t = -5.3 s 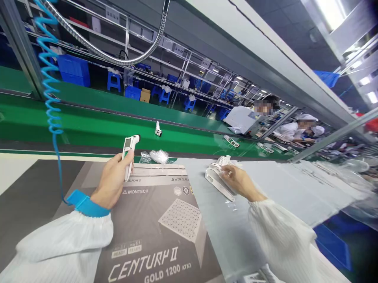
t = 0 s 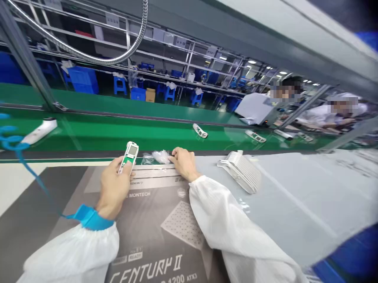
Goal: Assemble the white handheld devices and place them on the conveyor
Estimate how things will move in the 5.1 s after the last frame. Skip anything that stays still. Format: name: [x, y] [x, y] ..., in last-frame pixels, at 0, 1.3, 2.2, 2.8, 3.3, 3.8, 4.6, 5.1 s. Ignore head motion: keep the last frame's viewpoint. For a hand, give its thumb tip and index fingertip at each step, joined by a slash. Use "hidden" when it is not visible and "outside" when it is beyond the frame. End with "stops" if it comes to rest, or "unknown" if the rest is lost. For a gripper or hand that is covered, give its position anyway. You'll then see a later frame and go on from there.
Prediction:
white handheld device: [129, 157] [132, 159] [181, 176] [154, 166] [107, 120] [11, 127] stops
white handheld device: [200, 130] [200, 130] [200, 130] [200, 130] [200, 130] [168, 126] [159, 165] [152, 166]
left hand: [134, 162]/[131, 157] [146, 160]/[147, 157] [173, 188]/[164, 179] [162, 176]/[157, 165] [114, 129]/[108, 126] [166, 135]/[163, 132] [158, 175]/[159, 168] [147, 173]/[151, 165]
right hand: [174, 155]/[175, 157] [184, 156]/[185, 154] [187, 153]/[176, 167] [166, 159]/[157, 164] [167, 159]/[162, 161] [171, 157]/[163, 161] [160, 167]/[164, 159] [162, 169]/[162, 175]

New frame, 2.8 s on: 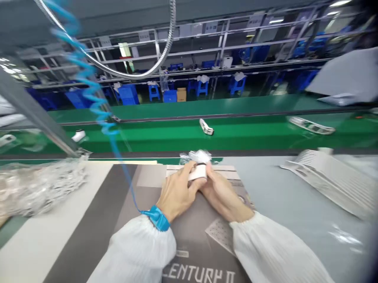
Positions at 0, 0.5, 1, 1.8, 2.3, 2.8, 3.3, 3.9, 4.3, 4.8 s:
white handheld device: [198, 171] [150, 126] [97, 140] stops
white handheld device: [206, 127] [206, 127] [207, 124] [206, 168] [190, 168] [176, 162] [175, 161] [192, 166] [199, 167] [207, 167]
white plastic cover: hidden hidden hidden hidden hidden hidden [284, 175] [205, 168] [207, 167] hidden
left hand: [202, 178]/[196, 167] [154, 133]/[149, 131] [203, 134]/[198, 131] [198, 177]/[198, 170] [186, 174]/[190, 166] [179, 165]/[174, 159] [189, 165]/[183, 160] [194, 172]/[195, 164] [195, 174]/[193, 165] [203, 175]/[202, 166]
right hand: [206, 161]/[196, 166] [207, 160]/[200, 163] [211, 159]/[202, 163] [200, 169]/[203, 160] [202, 171]/[202, 177] [235, 155]/[231, 156] [278, 152]/[277, 154] [201, 169]/[197, 168] [203, 168]/[198, 166] [216, 157]/[199, 161]

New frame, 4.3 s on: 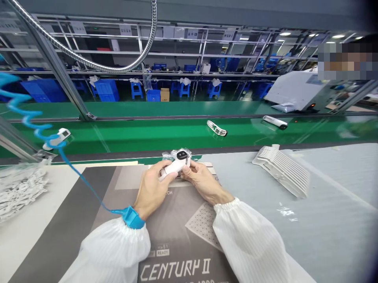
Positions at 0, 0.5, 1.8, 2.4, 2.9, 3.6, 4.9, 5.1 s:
white handheld device: [175, 164] [182, 163] [170, 173] [173, 179] [157, 156] [133, 132] [52, 142] [52, 142]
white handheld device: [217, 128] [217, 128] [217, 128] [217, 128] [217, 128] [217, 128] [175, 168] [172, 165]
left hand: [174, 172]/[173, 163] [182, 172]/[182, 164] [168, 160]/[173, 163] [178, 163]/[179, 183] [165, 159]/[161, 160] [137, 145]/[135, 142] [178, 175]/[179, 172] [171, 177]/[176, 169]
right hand: [182, 166]/[178, 164] [193, 154]/[178, 159] [174, 169]/[168, 162] [185, 163]/[181, 158] [191, 156]/[189, 155] [189, 159]/[189, 157] [183, 163]/[183, 156] [184, 164]/[184, 160]

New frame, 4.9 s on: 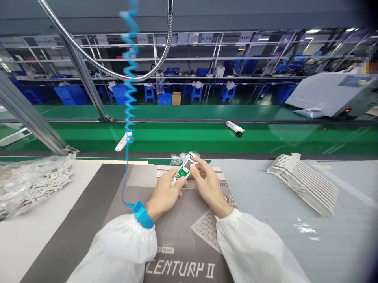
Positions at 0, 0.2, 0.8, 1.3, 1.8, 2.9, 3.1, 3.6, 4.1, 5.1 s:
white handheld device: [183, 169] [181, 166] [179, 165] [182, 162] [151, 157] [176, 165] [181, 166] [197, 169] [190, 170] [138, 126]
left hand: [186, 176]/[187, 174] [179, 178]/[184, 171] [183, 173]/[184, 172] [180, 175]/[183, 167] [155, 163]/[157, 164] [178, 172]/[179, 165] [181, 174]/[181, 166] [191, 179]/[192, 170] [192, 178]/[185, 163] [150, 137]/[147, 132]
right hand: [191, 166]/[191, 158] [192, 167]/[192, 163] [193, 163]/[193, 166] [194, 162]/[194, 172] [197, 150]/[199, 152] [190, 165]/[189, 164] [191, 167]/[187, 166] [210, 155]/[194, 161] [196, 160]/[188, 163] [194, 163]/[192, 162]

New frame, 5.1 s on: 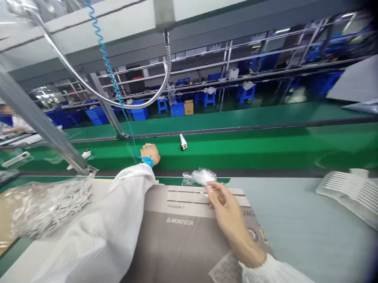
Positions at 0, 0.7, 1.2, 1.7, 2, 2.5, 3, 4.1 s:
white handheld device: [148, 146] [109, 166] stops
white handheld device: [183, 141] [171, 153] [184, 217] [156, 201] [158, 205] [161, 209] [165, 209] [176, 202]
stack of white covers: [351, 195] [351, 195] [351, 195] [351, 195] [351, 195] [377, 211] [369, 213] [310, 228]
left hand: [162, 153]/[159, 148] [171, 151]/[164, 140] [190, 214]/[195, 194] [175, 190]/[173, 182] [178, 189]/[174, 181] [177, 187]/[174, 179] [178, 190]/[176, 181] [188, 199]/[190, 186]
right hand: [209, 186]/[207, 184] [208, 191]/[205, 183] [199, 198]/[195, 196] [205, 184]/[205, 189] [223, 171]/[221, 170] [353, 209]/outside [338, 203]/[368, 196] [190, 192]/[189, 187]

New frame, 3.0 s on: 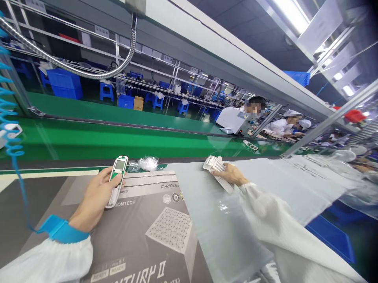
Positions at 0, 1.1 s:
white handheld device: [116, 179] [127, 174]
stack of white covers: [218, 172] [200, 177]
left hand: [123, 174]/[121, 167] [133, 181]/[135, 170]
right hand: [211, 171]/[219, 167] [136, 172]/[135, 171]

